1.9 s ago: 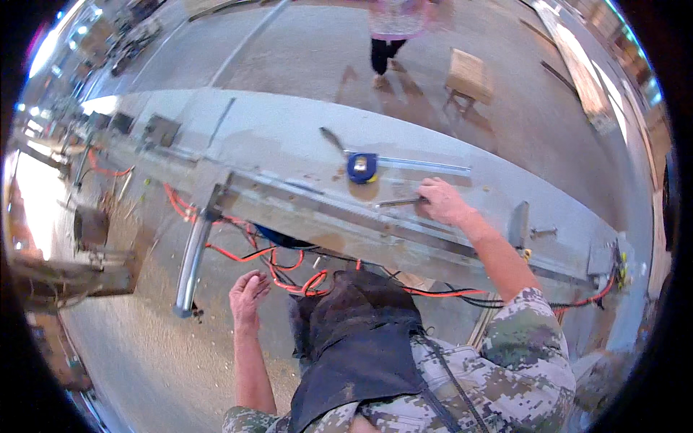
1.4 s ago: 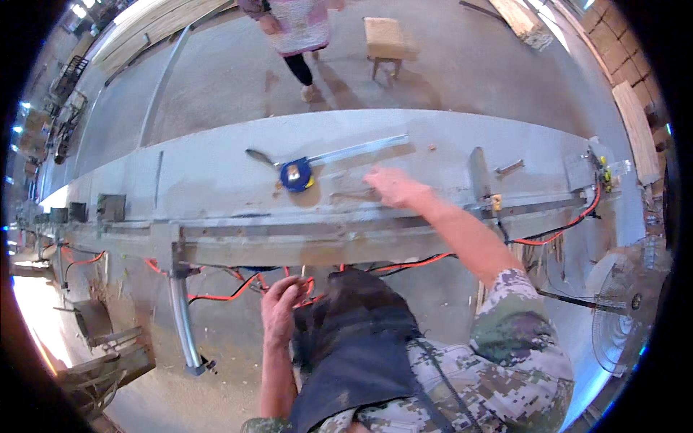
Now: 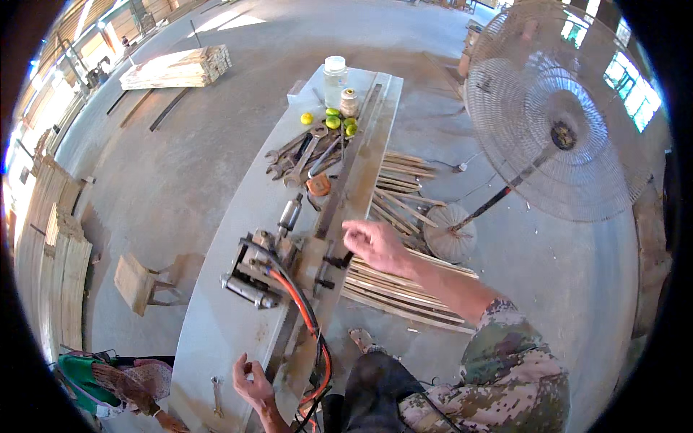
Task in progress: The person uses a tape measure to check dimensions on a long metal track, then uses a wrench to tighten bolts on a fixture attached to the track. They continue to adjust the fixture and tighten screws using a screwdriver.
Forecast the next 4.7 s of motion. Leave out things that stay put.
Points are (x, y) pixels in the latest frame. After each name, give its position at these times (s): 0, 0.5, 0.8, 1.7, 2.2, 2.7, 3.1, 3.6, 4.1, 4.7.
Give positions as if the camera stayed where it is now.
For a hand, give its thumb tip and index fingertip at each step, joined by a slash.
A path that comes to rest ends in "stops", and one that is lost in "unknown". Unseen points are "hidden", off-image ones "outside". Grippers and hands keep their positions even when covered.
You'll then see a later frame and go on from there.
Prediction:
long L-shaped hex wrench: (324, 158) (327, 166) (331, 162) outside outside hidden hidden hidden hidden hidden
left hand: (255, 366)/(246, 358) (264, 360)/(252, 356) (267, 355)/(254, 351) outside unknown
right hand: (348, 239)/(345, 227) (343, 150)/(343, 147) (344, 141)/(348, 133) outside outside unknown

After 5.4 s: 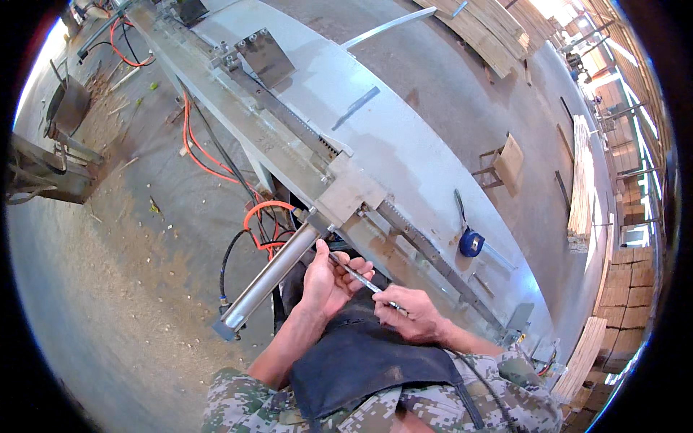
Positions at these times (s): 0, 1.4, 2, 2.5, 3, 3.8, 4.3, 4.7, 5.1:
long L-shaped hex wrench: (365, 281) (352, 255) (332, 266) (331, 263) (331, 266) (287, 218) (339, 247) (324, 263) (321, 254)
left hand: (317, 242)/(345, 261) (297, 237)/(301, 229) (318, 234)/(316, 232) (320, 239)/(317, 237) (322, 239)/(317, 237) (307, 224)/(305, 232) (289, 245)/(296, 235) (298, 221)/(299, 220) (299, 220)/(302, 216)
right hand: (378, 311)/(373, 296) (382, 258)/(368, 256) (344, 279)/(340, 273) (339, 271)/(335, 265) (343, 276)/(338, 274) (271, 204)/(275, 197) (330, 246)/(323, 248) (343, 275)/(336, 265) (342, 269)/(337, 269)

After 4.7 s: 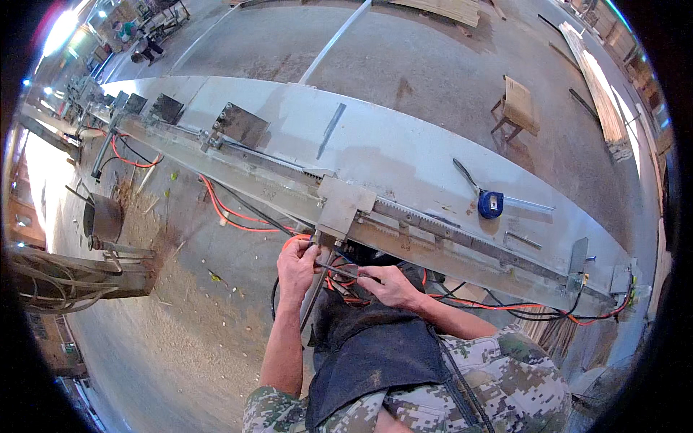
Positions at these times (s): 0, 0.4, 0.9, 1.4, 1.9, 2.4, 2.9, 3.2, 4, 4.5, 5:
long L-shaped hex wrench: (346, 273) (345, 266) (343, 266) (329, 260) (312, 251) (292, 241) (294, 237) (307, 246) (335, 275) (336, 269) (338, 269)
left hand: (313, 246)/(315, 244) (316, 244)/(319, 240) (318, 243)/(321, 240) (374, 271)/(371, 260) (381, 289)/(377, 282) (309, 234)/(311, 251) (286, 221)/(294, 234) (300, 231)/(310, 241) (324, 271)/(316, 265) (312, 247)/(317, 256) (314, 249)/(318, 258)
right hand: (365, 278)/(359, 272) (366, 273)/(364, 275) (363, 273)/(369, 279) (376, 277)/(389, 290) (385, 277)/(395, 288) (324, 238)/(327, 237) (348, 296)/(353, 283) (349, 293)/(352, 279) (338, 283)/(345, 295) (349, 286)/(353, 283) (355, 286)/(357, 280)

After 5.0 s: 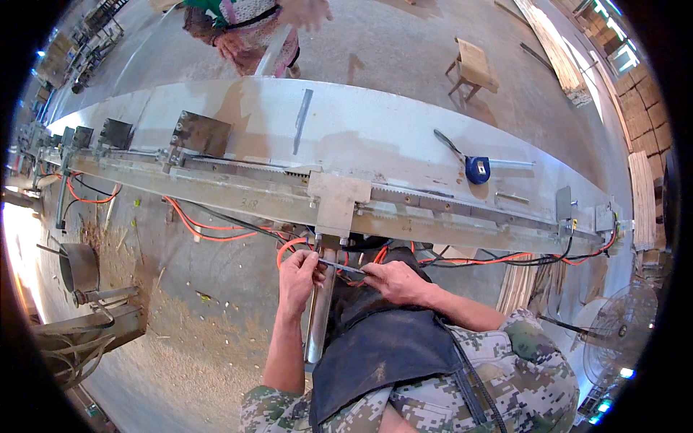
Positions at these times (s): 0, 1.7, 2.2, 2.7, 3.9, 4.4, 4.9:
long L-shaped hex wrench: (344, 267) (338, 257) (348, 268) (353, 263) hidden (245, 242) (356, 269)
left hand: (314, 253)/(320, 260) (316, 242)/(320, 246) (317, 249)/(324, 256) (319, 244)/(327, 252) (311, 251)/(316, 254) (287, 261)/(301, 266) (321, 247)/(326, 251)
right hand: (366, 281)/(365, 273) (364, 268)/(364, 262) (372, 279)/(362, 267) (381, 262)/(378, 245) (288, 253)/(286, 248) (255, 250)/(257, 242) (387, 274)/(383, 270)

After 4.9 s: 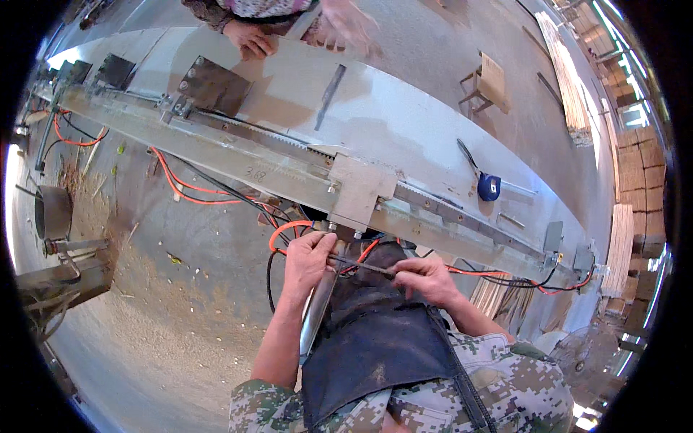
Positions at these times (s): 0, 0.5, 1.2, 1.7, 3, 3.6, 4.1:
long L-shaped hex wrench: (363, 265) (358, 263) (354, 257) (328, 260) (252, 237) (392, 255) (386, 274)
left hand: (329, 236)/(332, 241) (327, 241)/(327, 239) (330, 237)/(330, 240) (323, 237)/(326, 239) (342, 267)/(334, 239) (349, 263)/(335, 253) (326, 297)/(329, 290)
right hand: (396, 275)/(389, 270) (382, 278)/(381, 275) (380, 266)/(376, 260) (332, 277)/(330, 265) (270, 253)/(272, 249) (387, 290)/(376, 286) (391, 313)/(381, 313)

